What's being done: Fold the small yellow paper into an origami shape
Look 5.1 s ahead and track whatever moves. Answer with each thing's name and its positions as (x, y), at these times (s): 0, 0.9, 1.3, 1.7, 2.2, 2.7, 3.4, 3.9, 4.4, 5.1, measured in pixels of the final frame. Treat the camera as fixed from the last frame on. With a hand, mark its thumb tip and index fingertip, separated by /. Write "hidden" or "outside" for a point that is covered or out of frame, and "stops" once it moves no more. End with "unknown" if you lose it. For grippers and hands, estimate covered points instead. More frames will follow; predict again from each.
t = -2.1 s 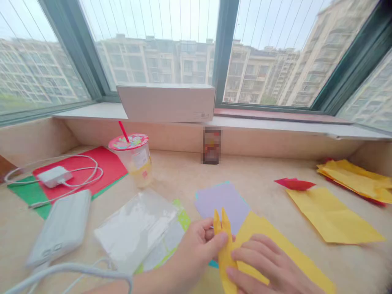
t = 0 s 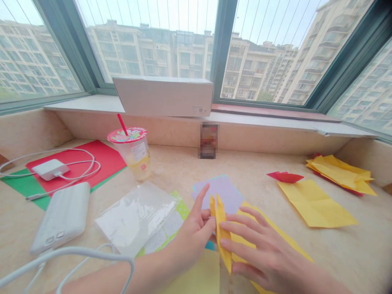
small folded yellow origami paper: (222, 233) (228, 231) (227, 232) (225, 236) (243, 247) (240, 244) (241, 252) (239, 251) (238, 244) (242, 256)
left hand: (220, 214)/(210, 189) (236, 263)/(226, 234) (235, 248)/(224, 229) (232, 241)/(224, 230) (246, 255)/(236, 242) (247, 244)/(221, 194) (253, 256)/(256, 253) (247, 244)/(248, 251) (246, 250)/(246, 243) (247, 250)/(241, 242)
right hand: (235, 271)/(222, 247) (214, 158)/(209, 160) (231, 182)/(223, 181) (234, 249)/(223, 235) (248, 235)/(241, 241) (240, 228)/(242, 214) (241, 237)/(232, 233) (237, 240)/(231, 238) (249, 248)/(234, 244) (246, 242)/(241, 238)

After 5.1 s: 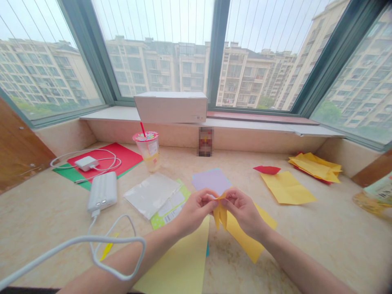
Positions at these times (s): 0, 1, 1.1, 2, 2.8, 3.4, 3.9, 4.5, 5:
small folded yellow origami paper: (220, 208) (219, 200) (218, 201) (213, 192) (217, 195) (221, 195) (220, 196) (215, 208) (214, 198)
left hand: (222, 202)/(221, 202) (222, 204)/(222, 206) (221, 204)/(221, 208) (213, 188)/(212, 192) (214, 193)/(214, 196) (213, 197)/(214, 195) (210, 197)/(214, 197) (218, 201)/(219, 188) (215, 199)/(212, 207)
right hand: (223, 200)/(222, 201) (224, 201)/(224, 186) (222, 201)/(220, 193) (220, 194)/(219, 198) (220, 197)/(218, 199) (229, 200)/(224, 201) (230, 203)/(225, 204) (226, 213)/(217, 214) (215, 200)/(216, 201)

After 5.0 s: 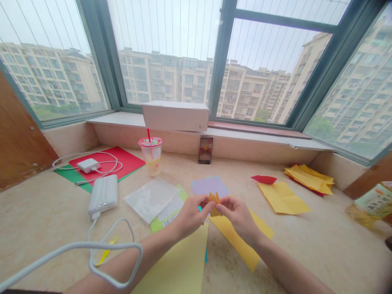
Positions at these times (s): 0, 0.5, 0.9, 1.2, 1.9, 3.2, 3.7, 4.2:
small folded yellow origami paper: (214, 203) (217, 208) (219, 213) (219, 214) (216, 197) hidden hidden (210, 188)
left hand: (216, 204)/(212, 212) (224, 213)/(222, 221) (226, 216)/(222, 229) (227, 224)/(222, 235) (219, 201)/(220, 213) unknown
right hand: (216, 205)/(216, 207) (219, 203)/(218, 210) (218, 208)/(221, 219) (218, 209)/(219, 219) (218, 202)/(216, 208) (211, 162)/(209, 165) stops

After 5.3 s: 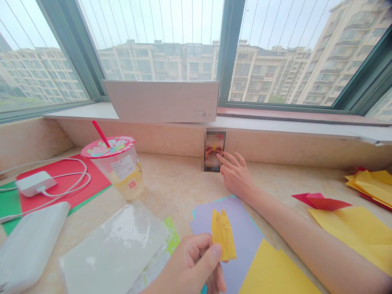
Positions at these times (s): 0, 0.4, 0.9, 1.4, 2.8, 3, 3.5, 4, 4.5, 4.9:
small folded yellow origami paper: (224, 236) (224, 237) (224, 237) (223, 235) (234, 252) (238, 263) (237, 278) (243, 288) outside (243, 284)
left hand: (222, 242)/(221, 265) (224, 244)/(221, 267) (225, 244)/(222, 268) (224, 240)/(222, 264) (243, 281)/(238, 286) outside (241, 283)/(241, 291) outside/(250, 281) outside (225, 287)/(231, 233)
right hand: (224, 170)/(221, 174) (224, 171)/(221, 174) (224, 171)/(221, 175) (223, 171)/(221, 175) (245, 274)/(243, 257) (251, 286)/outside outside (259, 293)/outside outside outside

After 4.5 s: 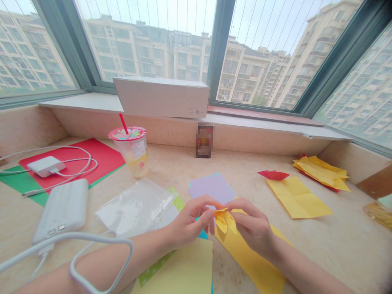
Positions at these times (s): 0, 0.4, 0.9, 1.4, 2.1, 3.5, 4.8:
small folded yellow origami paper: (224, 219) (221, 206) (223, 202) (222, 200) (220, 205) (218, 207) (224, 226)
left hand: (216, 212)/(224, 212) (212, 206)/(216, 185) (223, 221)/(224, 198) (223, 214)/(227, 211) (223, 210)/(224, 214) (225, 216)/(225, 213) (217, 214)/(213, 191)
right hand: (232, 218)/(221, 220) (228, 215)/(221, 215) (224, 217)/(224, 223) (224, 213)/(222, 217) (228, 211)/(222, 213) (222, 211)/(225, 209) (230, 219)/(226, 206)

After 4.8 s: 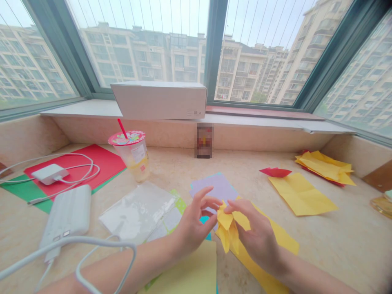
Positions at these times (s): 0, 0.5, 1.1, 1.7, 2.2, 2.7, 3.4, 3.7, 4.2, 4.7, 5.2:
small folded yellow origami paper: (227, 226) (221, 215) (222, 209) (222, 210) (222, 211) (220, 212) (223, 216) (223, 214) (222, 217) (222, 219) (217, 211)
left hand: (219, 215)/(214, 191) (219, 210)/(225, 203) (219, 209)/(224, 199) (222, 213)/(225, 204) (222, 212)/(218, 214) (221, 207)/(217, 203) (226, 216)/(229, 218) (224, 215)/(226, 222) (226, 218)/(228, 230) (225, 218)/(225, 232) (222, 211)/(227, 217)
right hand: (232, 219)/(227, 207) (238, 220)/(220, 212) (233, 210)/(222, 207) (227, 210)/(222, 210) (224, 208)/(224, 208) (223, 207)/(224, 198) (226, 207)/(223, 211) (225, 207)/(222, 213) (225, 210)/(223, 216) (227, 213)/(225, 223) (228, 184)/(218, 184)

